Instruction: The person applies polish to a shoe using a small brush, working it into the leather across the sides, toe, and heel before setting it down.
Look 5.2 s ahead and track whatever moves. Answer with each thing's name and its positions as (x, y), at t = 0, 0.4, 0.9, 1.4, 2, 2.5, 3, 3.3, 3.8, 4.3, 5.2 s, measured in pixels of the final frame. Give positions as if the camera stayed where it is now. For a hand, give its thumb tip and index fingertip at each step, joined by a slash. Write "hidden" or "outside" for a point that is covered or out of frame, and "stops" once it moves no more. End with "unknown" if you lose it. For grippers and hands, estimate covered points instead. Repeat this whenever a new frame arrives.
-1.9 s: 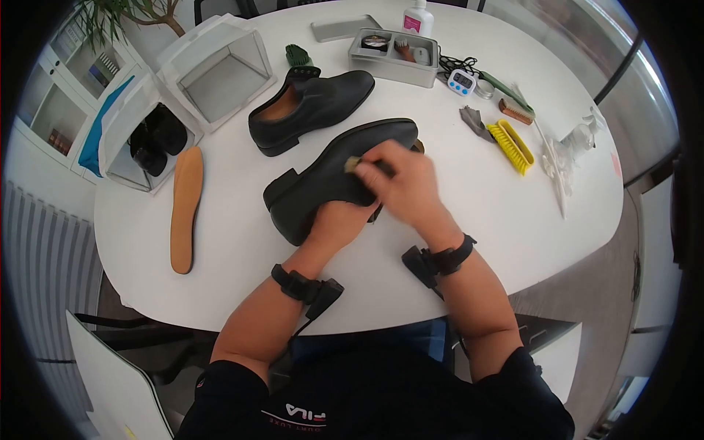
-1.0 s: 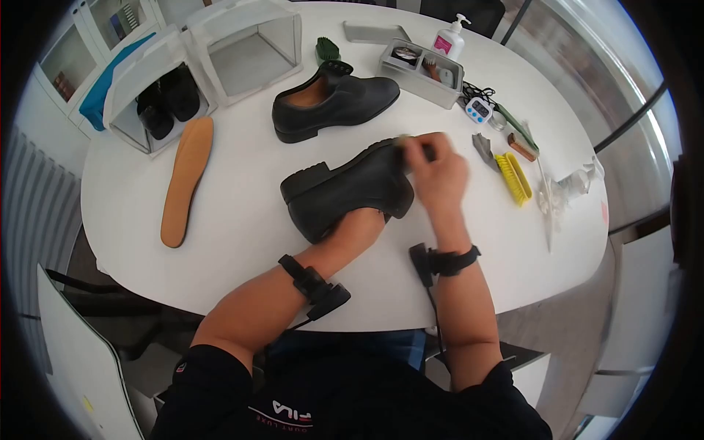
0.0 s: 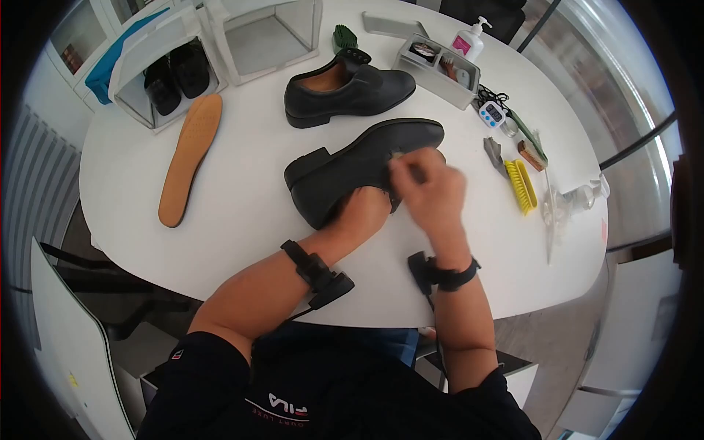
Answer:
black leather shoe: (359, 167) (358, 168) (353, 169) (354, 170) (391, 152) (394, 155) (384, 157) (361, 167) (365, 159) (356, 154) (359, 159)
small polish brush: (407, 167) (402, 176) (420, 169) (408, 152) (304, 167) (281, 183) (293, 198) (442, 127) (461, 148) (438, 151) (443, 144)
left hand: (387, 192)/(381, 196) (384, 183)/(383, 183) (408, 176)/(403, 176) (400, 176)/(399, 175) (396, 177)/(406, 180) (412, 195)/(414, 184) (396, 193)/(396, 182) (381, 190)/(382, 191) (367, 182)/(376, 170) (360, 168)/(364, 156) (359, 183)/(372, 172)
right hand: (395, 162)/(405, 165) (390, 171)/(400, 175) (413, 162)/(420, 169) (403, 141)/(413, 148) (294, 168)/(309, 166) (282, 179)/(291, 179) (292, 189)/(304, 188) (438, 117)/(447, 126) (457, 139)/(460, 146) (432, 146)/(437, 149) (438, 139)/(443, 145)

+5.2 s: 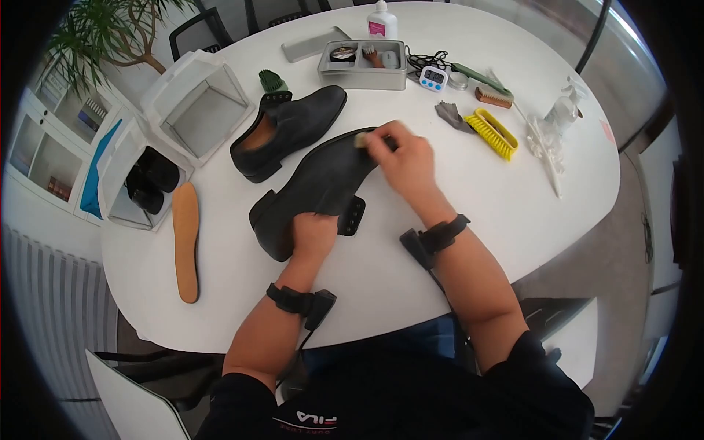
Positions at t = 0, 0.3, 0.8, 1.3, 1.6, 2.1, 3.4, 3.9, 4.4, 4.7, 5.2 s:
black leather shoe: (317, 187) (316, 189) (306, 183) (310, 184) (307, 183) (308, 183) (305, 178) (308, 180) (308, 176) (307, 178) (316, 182)
small polish brush: (373, 141) (371, 145) (351, 178) (353, 155) (328, 182) (349, 171) (353, 159) (336, 195) (328, 200) (351, 158) (350, 169)
left hand: (327, 208)/(334, 193) (332, 207)/(334, 192) (333, 185)/(331, 174) (283, 165)/(309, 168) (288, 165)/(314, 168) (289, 164)/(313, 169) (328, 186)/(333, 177) (292, 165)/(304, 165) (295, 166)/(313, 170) (353, 217)/(338, 189) (314, 191)/(298, 198)
right hand: (364, 140)/(375, 141) (362, 144)/(370, 145) (335, 182)/(346, 175) (345, 156)/(357, 151) (325, 185)/(334, 176) (340, 173)/(350, 168) (350, 158)/(359, 155) (326, 195)/(336, 188) (318, 196)/(327, 187) (344, 155)/(355, 151) (339, 169)/(348, 164)

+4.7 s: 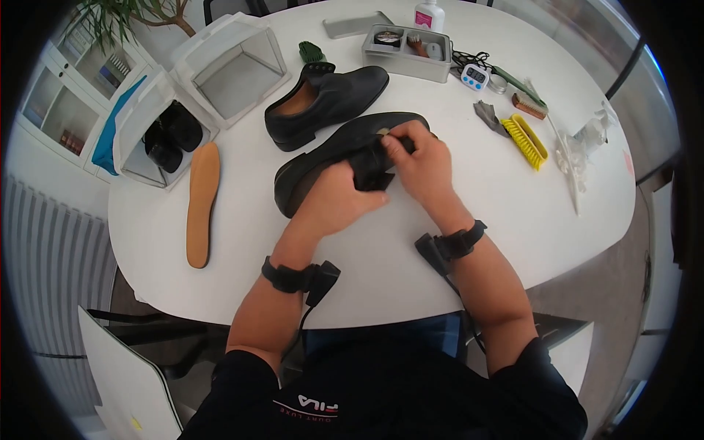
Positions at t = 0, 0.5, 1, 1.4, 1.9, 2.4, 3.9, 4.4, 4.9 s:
black leather shoe: (347, 152) (355, 157) (361, 155) (365, 143) (352, 141) (358, 143) (367, 160) (376, 150) (387, 141)
small polish brush: (395, 139) (392, 149) (428, 131) (432, 128) (416, 132) (409, 136) (409, 137) (396, 140) (417, 136)
left hand: (389, 197)/(376, 168) (352, 166)/(333, 171) (356, 156)/(342, 151) (361, 183)/(343, 168) (316, 174)/(304, 174) (322, 166)/(318, 162) (343, 185)/(325, 186) (368, 172)/(349, 163) (373, 163)/(362, 151)
right hand: (389, 134)/(399, 132) (381, 147)/(390, 144) (417, 126)/(426, 129) (425, 122)/(432, 126) (408, 130)/(415, 131) (399, 137)/(407, 136) (400, 133)/(407, 137) (391, 139)/(398, 139) (404, 134)/(412, 136)

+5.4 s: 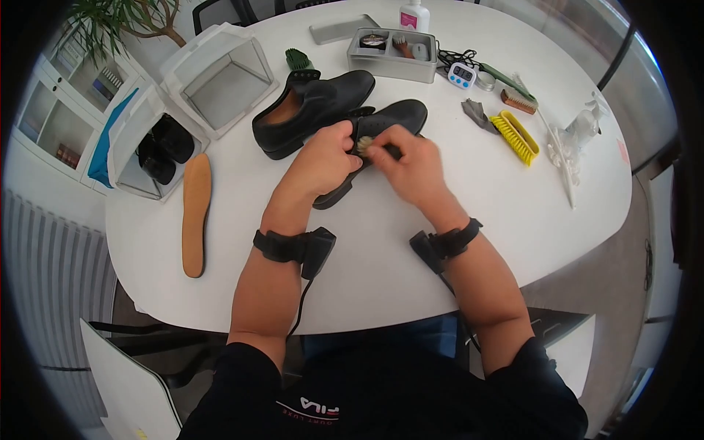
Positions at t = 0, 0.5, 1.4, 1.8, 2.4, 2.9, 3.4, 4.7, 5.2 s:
black leather shoe: (368, 134) (369, 136) (343, 138) (341, 143) (339, 140) (350, 138) (348, 138) (347, 138) (348, 145)
small polish brush: (376, 146) (397, 137) (356, 151) (361, 152) (363, 163) (329, 176) (341, 177) (330, 186) (374, 155)
left hand: (358, 163)/(357, 152) (354, 169)/(356, 148) (328, 200)/(313, 152) (323, 199)/(308, 152) (324, 195)/(308, 149) (333, 201)/(316, 153) (340, 200)/(319, 150) (330, 207)/(318, 146) (336, 211)/(325, 151)
right hand: (368, 153)/(375, 147) (392, 133)/(400, 134) (350, 155)/(359, 147) (354, 154)/(363, 145) (348, 166)/(358, 158) (322, 188)/(329, 177) (331, 182)/(338, 175) (329, 196)/(332, 186) (364, 153)/(376, 148)

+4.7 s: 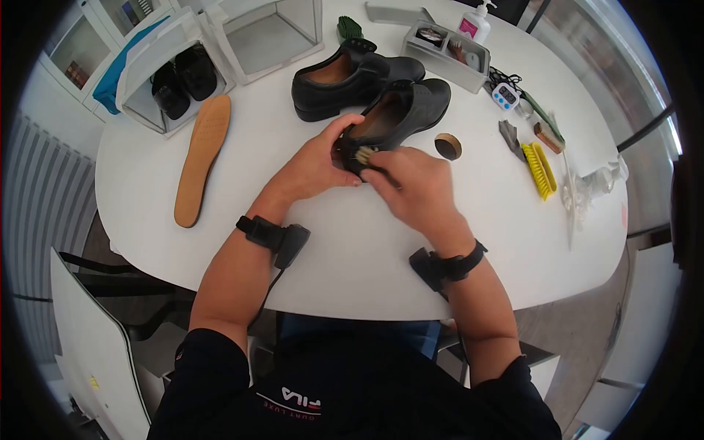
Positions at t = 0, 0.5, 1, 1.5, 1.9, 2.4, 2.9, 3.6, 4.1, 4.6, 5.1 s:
black leather shoe: (396, 121) (395, 128) (405, 133) (393, 123) (393, 120) (408, 143) (431, 170) (421, 160) (398, 134) (396, 142) (398, 145)
small polish brush: (375, 164) (422, 146) (447, 138) (394, 160) (416, 144) (436, 139) (465, 133) (500, 128) (462, 138) (468, 129) (472, 132)
left hand: (359, 185)/(363, 119) (364, 191)/(369, 126) (370, 185)/(369, 135) (347, 152)/(346, 122) (346, 152)/(345, 123) (376, 200)/(372, 150) (383, 191)/(401, 176) (411, 189)/(405, 172) (361, 185)/(346, 111) (356, 194)/(347, 122) (355, 191)/(353, 123)
right hand: (370, 173)/(378, 165) (413, 141)/(425, 140) (438, 133)/(443, 133) (384, 167)/(392, 157) (407, 146)/(417, 142) (431, 135)/(438, 134) (473, 124)/(471, 131) (509, 123)/(504, 131) (462, 126)/(462, 133) (479, 119)/(475, 129) (479, 119)/(478, 130)

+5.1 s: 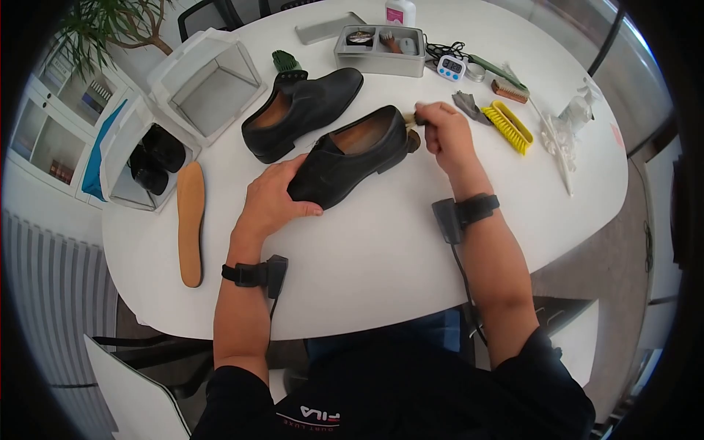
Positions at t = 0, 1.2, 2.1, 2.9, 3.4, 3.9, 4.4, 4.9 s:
black leather shoe: (347, 159) (340, 149) (337, 151) (331, 144) (330, 145) (344, 149) (352, 149) (352, 152)
small polish brush: (417, 119) (410, 120) (402, 121) (360, 147) (385, 132) (402, 118) (408, 114) (394, 121)
left hand: (323, 215)/(302, 154) (304, 209)/(292, 158) (277, 199)/(291, 160) (274, 199)/(286, 161) (273, 194)/(288, 164) (289, 199)/(302, 168) (299, 199)/(311, 168) (304, 202)/(314, 167)
right hand: (418, 104)/(422, 115) (399, 114)/(408, 114) (386, 124)/(396, 123) (351, 151)/(363, 146) (377, 125)/(386, 127) (392, 110)/(404, 114) (401, 110)/(413, 111) (383, 122)/(393, 119)

